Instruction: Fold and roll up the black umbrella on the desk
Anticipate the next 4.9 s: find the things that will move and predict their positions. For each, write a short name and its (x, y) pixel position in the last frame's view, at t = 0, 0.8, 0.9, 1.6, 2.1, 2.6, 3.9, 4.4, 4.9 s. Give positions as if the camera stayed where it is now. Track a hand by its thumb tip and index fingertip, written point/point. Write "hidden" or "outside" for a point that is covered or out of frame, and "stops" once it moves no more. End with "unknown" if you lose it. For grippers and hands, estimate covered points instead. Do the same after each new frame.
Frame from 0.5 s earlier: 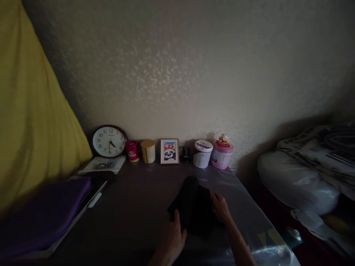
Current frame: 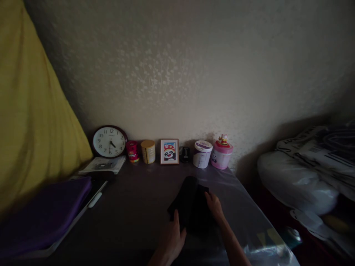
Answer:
left hand: (183, 228)/(176, 210) (183, 227)/(176, 213) (183, 227)/(176, 213) (182, 231)/(175, 215) (181, 238)/(180, 207) (179, 234)/(179, 209) unknown
right hand: (206, 193)/(204, 195) (201, 182)/(199, 182) (198, 181)/(197, 180) (183, 190)/(182, 182) (182, 191)/(179, 189) (190, 200)/(186, 193) unknown

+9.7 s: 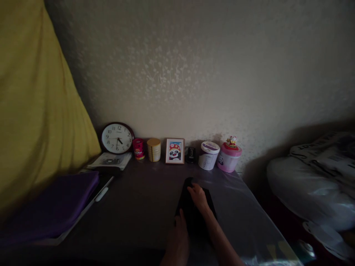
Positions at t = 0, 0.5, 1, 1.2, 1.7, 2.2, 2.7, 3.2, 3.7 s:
right hand: (190, 188)/(190, 185) (184, 190)/(182, 194) (182, 197)/(178, 202) (185, 205)/(179, 205) (188, 183)/(184, 182) (200, 187)/(196, 183) (210, 200)/(208, 199) (198, 190)/(197, 188) (186, 190)/(186, 187)

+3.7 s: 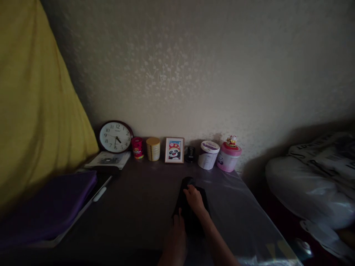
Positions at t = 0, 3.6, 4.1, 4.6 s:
black folding umbrella: (190, 208) (199, 216) (197, 213) (195, 213)
right hand: (186, 190)/(186, 187) (215, 209)/(210, 208) (211, 203)/(210, 201) (190, 189)/(191, 185)

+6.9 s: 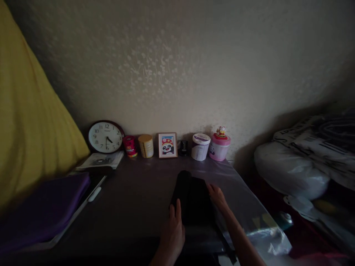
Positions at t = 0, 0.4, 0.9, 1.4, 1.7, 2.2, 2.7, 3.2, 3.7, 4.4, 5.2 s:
black folding umbrella: (191, 199) (191, 199) (189, 199) (187, 198) (186, 200) (186, 200) (185, 198) (185, 199) (188, 199) (186, 198) (184, 198)
right hand: (208, 184)/(205, 186) (205, 187)/(204, 187) (193, 179)/(192, 178) (179, 180)/(180, 177) (177, 182)/(177, 180) (176, 190)/(172, 192) (181, 178)/(177, 178) (178, 184)/(175, 185) (208, 184)/(204, 186) (196, 184)/(195, 183) (180, 181)/(182, 179)

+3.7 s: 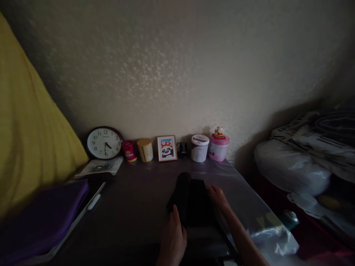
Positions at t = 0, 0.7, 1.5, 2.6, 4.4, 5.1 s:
right hand: (209, 185)/(205, 187) (196, 185)/(195, 185) (181, 184)/(182, 181) (177, 191)/(173, 192) (198, 184)/(196, 185) (185, 181)/(186, 178)

